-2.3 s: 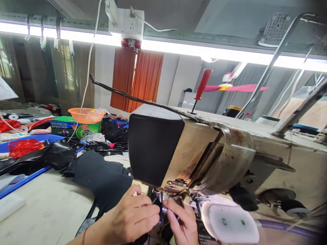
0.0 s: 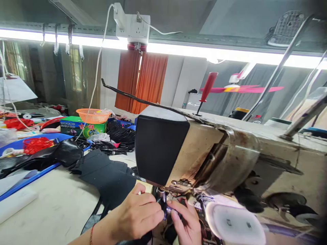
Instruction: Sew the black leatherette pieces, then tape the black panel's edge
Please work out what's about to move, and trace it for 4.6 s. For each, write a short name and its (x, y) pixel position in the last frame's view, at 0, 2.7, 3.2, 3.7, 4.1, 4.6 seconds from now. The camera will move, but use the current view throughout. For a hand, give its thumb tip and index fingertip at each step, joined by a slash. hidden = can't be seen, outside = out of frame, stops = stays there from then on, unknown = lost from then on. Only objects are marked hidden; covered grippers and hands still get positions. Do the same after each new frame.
glossy black leatherette piece: (161, 212) hidden outside outside outside outside

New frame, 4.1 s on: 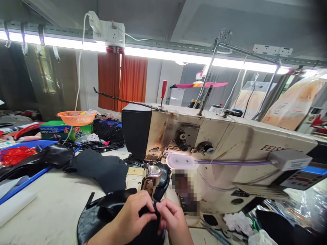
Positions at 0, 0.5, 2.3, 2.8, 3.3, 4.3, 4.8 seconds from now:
glossy black leatherette piece: (117, 211) (109, 214) (107, 210) (105, 211) (106, 210) (111, 213) (109, 214)
left hand: (155, 212)/(153, 213) (147, 215)/(152, 216) (144, 204)/(147, 202) (143, 198)/(148, 198) (142, 199)/(147, 203) (138, 204)/(144, 205) (137, 197)/(142, 199)

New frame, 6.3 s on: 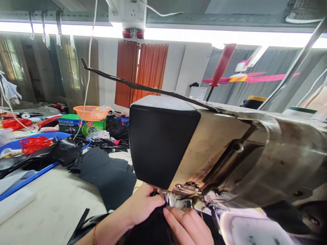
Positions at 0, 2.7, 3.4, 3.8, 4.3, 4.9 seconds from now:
glossy black leatherette piece: (151, 228) (150, 221) (150, 213) (151, 211) (152, 209) (155, 209)
left hand: (166, 199)/(174, 192) (155, 235)/(145, 210) (160, 226)/(162, 200) (162, 214)/(162, 193) (161, 200)/(160, 186) (161, 190)/(158, 183)
right hand: (173, 223)/(163, 211) (177, 215)/(170, 204) stops

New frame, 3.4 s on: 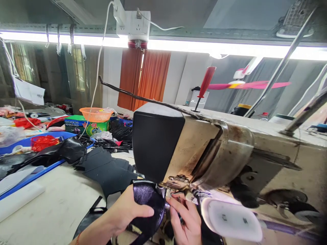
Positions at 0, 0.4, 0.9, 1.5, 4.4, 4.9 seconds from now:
glossy black leatherette piece: (148, 206) (149, 203) (150, 202) (153, 203) hidden (146, 232)
left hand: (156, 214)/(159, 194) (158, 205)/(159, 188) (159, 194)/(158, 182) (159, 186)/(156, 180) unknown

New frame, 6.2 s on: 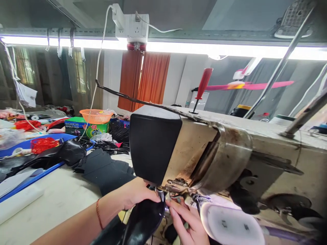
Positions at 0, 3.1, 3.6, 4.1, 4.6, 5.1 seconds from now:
glossy black leatherette piece: (145, 219) (144, 206) (149, 209) (155, 200) (155, 203) (157, 206)
left hand: (160, 204)/(166, 196) (155, 230)/(165, 222) (158, 223)/(164, 225) (160, 220)/(157, 227) (156, 214)/(152, 223) (159, 222)/(158, 224)

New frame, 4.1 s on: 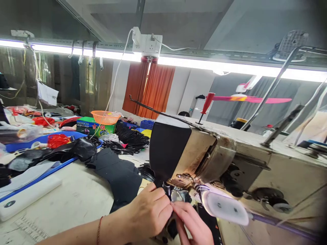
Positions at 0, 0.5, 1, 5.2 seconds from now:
matte black fabric panel: (118, 174) (118, 174) (118, 174) (108, 209)
left hand: (168, 209)/(165, 215) (165, 205)/(160, 212) (167, 211)/(166, 213) (122, 201)/(125, 194)
right hand: (178, 218)/(169, 207) (173, 210)/(166, 213) (178, 212)/(173, 201) outside

